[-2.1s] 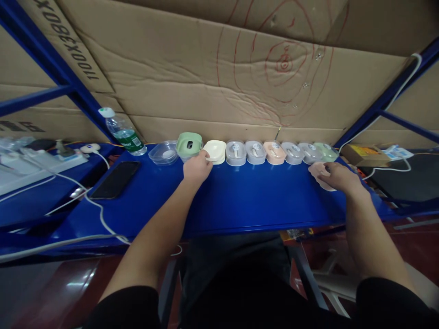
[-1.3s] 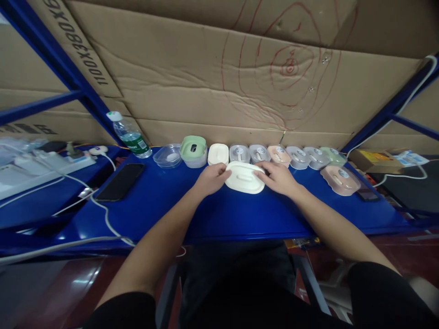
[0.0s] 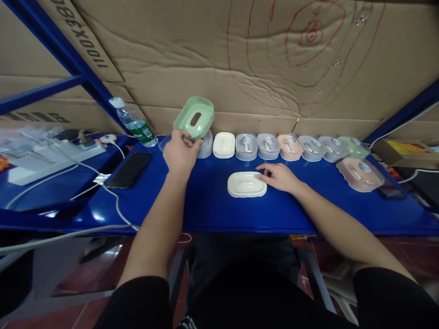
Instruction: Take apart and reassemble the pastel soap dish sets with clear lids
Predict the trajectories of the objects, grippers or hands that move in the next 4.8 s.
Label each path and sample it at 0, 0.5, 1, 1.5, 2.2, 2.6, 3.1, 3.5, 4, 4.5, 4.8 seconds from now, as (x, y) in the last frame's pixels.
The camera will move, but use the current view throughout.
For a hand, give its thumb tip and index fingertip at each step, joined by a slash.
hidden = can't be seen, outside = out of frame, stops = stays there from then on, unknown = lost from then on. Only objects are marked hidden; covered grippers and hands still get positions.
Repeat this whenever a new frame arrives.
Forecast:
green slotted soap tray: (195, 118) (248, 158) (247, 180) (247, 181) (246, 179) (245, 179) (245, 179) (245, 179) (245, 179) (246, 178) (267, 177)
clear lid with sticker: (164, 143) (164, 143) (164, 143) (164, 143) (164, 143) (176, 142) (174, 143) (238, 144) (245, 173) (246, 173) (266, 172)
left hand: (199, 142)/(189, 137) (230, 155)/(222, 160) (235, 170)/(232, 177) (236, 169)/(231, 177) (236, 169)/(234, 171) (188, 139)/(187, 137) (176, 144)/(170, 142) (222, 140)/(219, 143) (235, 162)/(232, 170) (237, 165)/(228, 177) (250, 178)/(246, 184)
right hand: (257, 175)/(255, 170) (264, 166)/(266, 148) (257, 173)/(272, 183) (257, 172)/(270, 184) (255, 171)/(269, 183) (257, 170)/(270, 180) (257, 171)/(268, 180) (257, 173)/(268, 141) (255, 189)/(250, 161) (259, 187)/(250, 161) (280, 168)/(264, 161)

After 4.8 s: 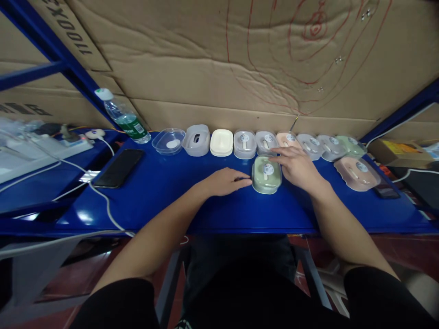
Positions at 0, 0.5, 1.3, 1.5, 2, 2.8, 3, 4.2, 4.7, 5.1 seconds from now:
green slotted soap tray: (266, 176) (273, 173) (306, 172) (312, 173) (320, 171) (326, 173) (329, 173) (333, 174) stops
clear lid with sticker: (267, 172) (273, 169) (306, 168) (312, 169) (320, 167) (326, 169) (329, 170) (335, 171) stops
cream soap dish base: (222, 142) (222, 142) (222, 142) (222, 142) (221, 146) (227, 144) (227, 146) (245, 180) (248, 183) (248, 183)
right hand: (279, 167)/(263, 159) (243, 200)/(236, 168) (273, 155)/(279, 147) (283, 149)/(284, 148) (286, 146)/(285, 146) (291, 144)/(290, 145) (297, 142)/(294, 143) (256, 178)/(250, 172) (258, 175)/(253, 169) (259, 174)/(254, 167)

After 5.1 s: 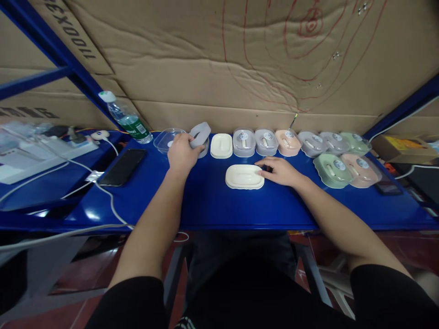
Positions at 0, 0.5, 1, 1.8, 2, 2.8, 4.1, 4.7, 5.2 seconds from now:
grey slotted soap tray: (199, 134) (248, 168) (245, 172) stops
clear lid with sticker: (165, 140) (165, 140) (165, 140) (165, 140) (165, 140) (170, 141) (249, 162) (248, 168) (248, 168)
left hand: (201, 146)/(193, 142) (230, 152)/(229, 156) (231, 161)/(227, 168) (240, 168)/(231, 173) (242, 169)/(233, 172) (177, 151)/(173, 148) (236, 152)/(239, 155) (241, 160)/(236, 168) (241, 158)/(235, 174)
right hand: (258, 172)/(253, 166) (259, 171)/(260, 143) (259, 170)/(254, 154) (257, 190)/(250, 155) (256, 190)/(251, 156) (257, 189)/(251, 157) (257, 181)/(258, 146) (257, 180)/(254, 155) (255, 178)/(255, 152)

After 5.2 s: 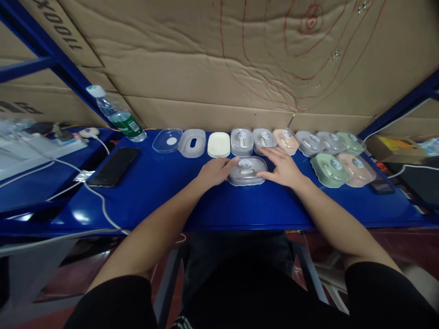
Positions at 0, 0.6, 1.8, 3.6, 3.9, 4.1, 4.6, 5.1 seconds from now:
grey slotted soap tray: (247, 172) (278, 167) (307, 165) (303, 168) stops
clear lid with sticker: (247, 168) (278, 164) (307, 163) stops
cream soap dish base: (219, 144) (219, 144) (223, 169) (234, 175) (234, 175) (234, 175) (234, 175) hidden
grey slotted soap tray: (193, 143) (193, 143) (193, 143) (239, 144) (242, 155) (239, 157) (238, 167) (236, 172)
left hand: (239, 158)/(233, 174) (247, 172)/(245, 177) (237, 173)/(230, 171) (226, 151)/(218, 143) (225, 152)/(228, 147) (221, 150)/(228, 151) (227, 155)/(229, 161) (226, 161)/(229, 164)
right hand: (254, 179)/(253, 152) (256, 183)/(243, 182) (265, 168)/(276, 168) (255, 170)/(262, 139) (254, 168)/(261, 139) (251, 170)/(257, 150) (246, 183)/(248, 150) (245, 189)/(242, 157)

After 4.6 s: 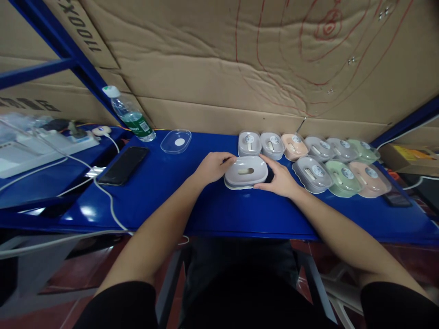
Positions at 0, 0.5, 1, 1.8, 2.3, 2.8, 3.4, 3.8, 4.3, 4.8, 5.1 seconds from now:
grey slotted soap tray: (246, 171) (244, 176) (244, 177) (244, 177) (244, 177) (244, 177) (264, 180) (278, 169) (288, 164) (291, 175) (291, 175)
clear lid with sticker: (176, 141) (176, 141) (178, 139) (249, 163) (246, 172) (246, 173) (265, 176) (279, 166) (288, 161) (291, 171) (291, 171)
left hand: (236, 159)/(237, 164) (234, 164)/(236, 168) (194, 149)/(188, 146) (241, 157)/(242, 148) (237, 158)/(238, 163) (234, 162)/(230, 171) (256, 185)/(247, 188) (255, 187)/(254, 173) (247, 178)/(244, 170) (238, 166)/(233, 163) (238, 165)/(233, 162)
right hand: (253, 188)/(256, 154) (252, 194)/(249, 160) (253, 194)/(250, 161) (261, 175)/(272, 140) (256, 190)/(256, 156) (255, 188)/(254, 159) (271, 169)/(265, 160) (257, 190)/(250, 181) (264, 177)/(261, 166) (245, 194)/(239, 180) (239, 182)/(240, 157)

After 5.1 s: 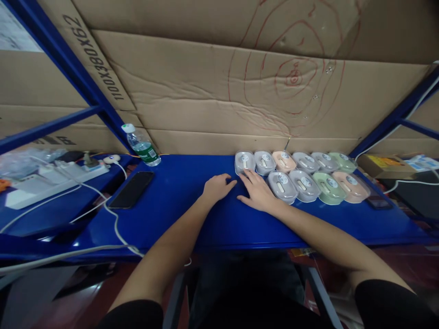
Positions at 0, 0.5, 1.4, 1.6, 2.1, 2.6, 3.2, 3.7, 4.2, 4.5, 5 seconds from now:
grey soap tray on cream base: (245, 164) (238, 177) (237, 177) (236, 177) (236, 177) (244, 175) (249, 171) (244, 173) (244, 173) (241, 174) (239, 173)
clear lid with sticker: (245, 160) (238, 174) (237, 173) (236, 173) (236, 173) (243, 169) (233, 162) (189, 161) (170, 161) stops
left hand: (235, 181)/(231, 180) (226, 169)/(224, 166) (230, 173)/(225, 166) (231, 175)/(225, 166) (227, 172)/(222, 166) (241, 184)/(235, 166) (227, 167)/(234, 161) (185, 160)/(182, 160) (174, 161)/(160, 164) (181, 166)/(161, 163) (183, 168)/(177, 169)
right hand: (238, 197)/(237, 174) (238, 187)/(242, 173) (238, 189)/(243, 167) (238, 189)/(243, 167) (239, 190)/(243, 169) (243, 183)/(248, 164) (240, 187)/(225, 175) (240, 190)/(235, 174) (243, 189)/(236, 178) (242, 188)/(236, 183) (240, 184)/(235, 179)

